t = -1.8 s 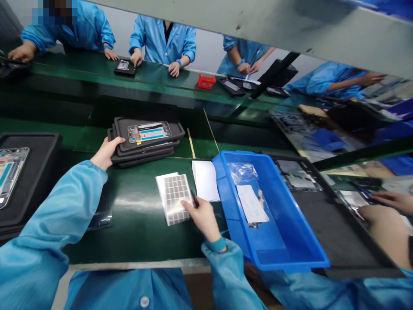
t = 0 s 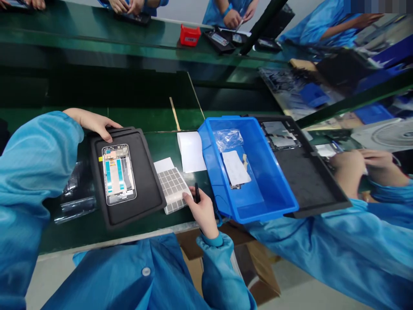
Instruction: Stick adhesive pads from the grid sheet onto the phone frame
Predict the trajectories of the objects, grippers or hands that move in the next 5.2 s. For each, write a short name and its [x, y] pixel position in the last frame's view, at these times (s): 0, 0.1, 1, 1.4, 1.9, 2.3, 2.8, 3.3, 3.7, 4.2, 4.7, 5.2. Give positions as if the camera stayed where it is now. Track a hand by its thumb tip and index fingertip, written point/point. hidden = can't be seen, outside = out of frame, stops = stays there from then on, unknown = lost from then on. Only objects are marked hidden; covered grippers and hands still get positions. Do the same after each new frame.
black foam tray with phone frame: [128, 177] [127, 177] [120, 153] stops
grid sheet of adhesive pads: [173, 188] [172, 187] [198, 215] [183, 201] [180, 202] [175, 200] [179, 202] [181, 202] [179, 203] [178, 202] [176, 203] [168, 208]
black tweezers: [197, 193] [196, 195] [196, 185] [196, 182] [209, 186] [204, 183] [208, 184] [213, 191] [213, 192] [211, 191] [212, 191] [210, 186]
small grey adhesive pad: hidden hidden hidden hidden hidden hidden hidden hidden hidden [189, 180] [187, 182] [178, 181]
left hand: [109, 141]/[120, 134] [109, 140]/[120, 133] [196, 183]/[192, 181] [177, 173]/[176, 175] [177, 175]/[174, 177] [177, 171]/[174, 176] [182, 177]/[180, 180] [186, 177]/[183, 183] [184, 178]/[181, 184] [183, 178]/[179, 184] [180, 178]/[176, 181] [180, 178]/[175, 177]

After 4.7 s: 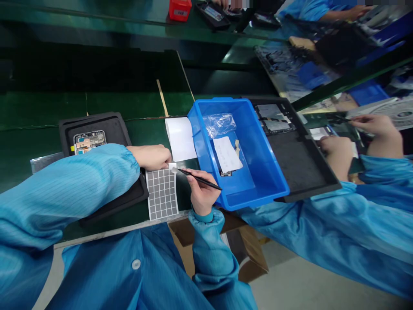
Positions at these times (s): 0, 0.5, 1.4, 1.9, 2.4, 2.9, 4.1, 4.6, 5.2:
black foam tray with phone frame: [97, 142] [97, 142] [97, 142] [114, 166] [107, 171] stops
grid sheet of adhesive pads: [162, 192] [154, 198] [154, 198] [154, 198] [154, 198] hidden hidden hidden hidden
black tweezers: [199, 178] [194, 172] [149, 171] [147, 148] [136, 143] [109, 148] stops
small grey adhesive pad: [173, 170] [160, 168] [115, 172] [134, 144] [114, 148] [82, 155] stops
left hand: [167, 166]/[163, 169] [160, 165]/[157, 164] [104, 167]/[109, 163] [77, 188]/[74, 171] [71, 196]/[61, 172] [81, 184]/[81, 171] [81, 179]/[82, 165] stops
right hand: [189, 175]/[192, 174] [178, 171]/[182, 167] [136, 170]/[141, 167] [143, 143]/[145, 147] [123, 143]/[130, 144] [94, 149]/[100, 149] [95, 151]/[100, 151] stops

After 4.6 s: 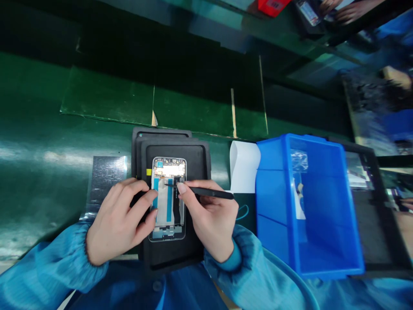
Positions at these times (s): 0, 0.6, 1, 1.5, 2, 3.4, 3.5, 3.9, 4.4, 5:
black tweezers: [203, 190] [202, 190] [203, 190] [203, 190] [202, 190] [201, 190] [201, 190] [200, 190] [233, 208] [243, 223]
left hand: [150, 207]/[155, 193] [150, 207]/[156, 193] [150, 207]/[156, 193] [150, 207]/[155, 193] [150, 206]/[156, 193] [152, 207]/[157, 189] [153, 206]/[159, 186] [158, 205]/[161, 179] [157, 209]/[162, 186] [157, 219]/[159, 190]
right hand: [181, 184]/[184, 184] [180, 185]/[183, 184] [180, 185]/[184, 184] [180, 183]/[184, 184] [180, 184]/[184, 184] [179, 184]/[183, 183] [179, 184]/[183, 183] [179, 183]/[182, 183] [209, 197]/[213, 197] [223, 212]/[225, 211]

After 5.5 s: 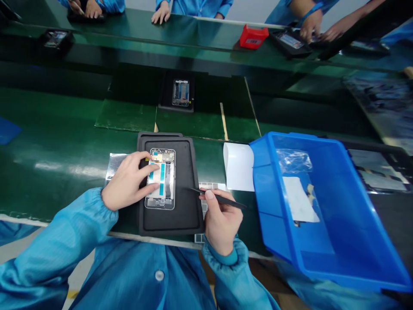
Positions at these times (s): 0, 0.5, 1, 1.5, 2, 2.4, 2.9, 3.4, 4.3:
black foam tray with phone frame: [170, 183] [162, 180] [44, 166] [66, 165] stops
grid sheet of adhesive pads: [206, 207] [206, 207] [206, 207] [206, 207] [208, 214] [206, 213] stops
black tweezers: [219, 198] [219, 200] [252, 211] [250, 207] [243, 192] [242, 194] [242, 195] [242, 194] [264, 200]
small grey adhesive pad: hidden hidden hidden hidden hidden hidden hidden [218, 185] [227, 188]
left hand: [154, 182]/[155, 166] [137, 183]/[128, 159] [28, 161]/[22, 156] [203, 192]/[204, 192] [212, 185]/[214, 186] [210, 184]/[213, 186] [210, 185]/[212, 186] [210, 185]/[212, 186] [225, 179]/[222, 182]
right hand: [207, 191]/[208, 191] [211, 193]/[210, 193] [243, 206]/[246, 204] [236, 202]/[238, 199] [231, 190]/[233, 186] [230, 191]/[232, 187] [228, 191]/[232, 188] [229, 190]/[232, 187] [246, 194]/[250, 193]

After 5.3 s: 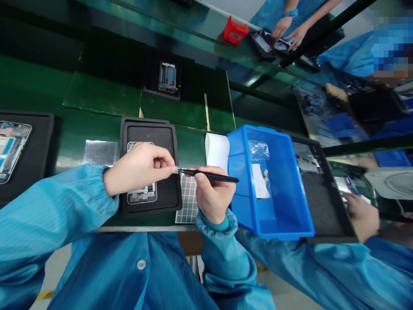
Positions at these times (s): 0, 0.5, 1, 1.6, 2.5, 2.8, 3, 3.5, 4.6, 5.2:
black tweezers: [209, 175] [201, 171] [185, 161] [165, 156] [165, 158] [165, 158] [165, 159] [165, 160] [189, 177] [194, 183]
small grey adhesive pad: [176, 170] [169, 166] [154, 160] [137, 159] [138, 159] [138, 159] [138, 159] [139, 159] hidden hidden
left hand: [174, 168]/[172, 172] [165, 164]/[164, 170] [133, 154]/[136, 151] [129, 177]/[131, 164] [128, 176]/[131, 164] [128, 176]/[131, 164] [129, 177]/[131, 165] [132, 175]/[136, 160] [133, 179]/[138, 164] [132, 183]/[137, 167]
right hand: [195, 173]/[199, 169] [187, 168]/[191, 165] [170, 156]/[174, 157] [150, 155]/[154, 156] [150, 157]/[153, 158] [150, 158]/[153, 158] [150, 159]/[153, 158] [150, 158]/[153, 158] [174, 172]/[177, 173] [180, 180]/[185, 179]

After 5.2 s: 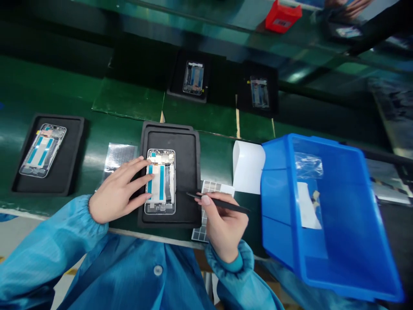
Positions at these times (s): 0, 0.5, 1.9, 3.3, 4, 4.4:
black foam tray with phone frame: [170, 177] [171, 176] [102, 168] hidden hidden hidden
grid sheet of adhesive pads: [206, 209] [206, 209] [206, 209] [206, 214] [206, 214] [211, 217]
black tweezers: [217, 201] [225, 212] [264, 218] [250, 204] [250, 203] [256, 204]
left hand: [148, 192]/[154, 176] [147, 195]/[151, 177] [182, 185]/[185, 171] [215, 191]/[217, 188] [215, 191]/[217, 188] [217, 196]/[220, 188]
right hand: [201, 195]/[206, 195] [210, 205]/[215, 204] [249, 209]/[251, 205] [236, 197]/[239, 195] [236, 197]/[240, 195] [243, 199]/[247, 198]

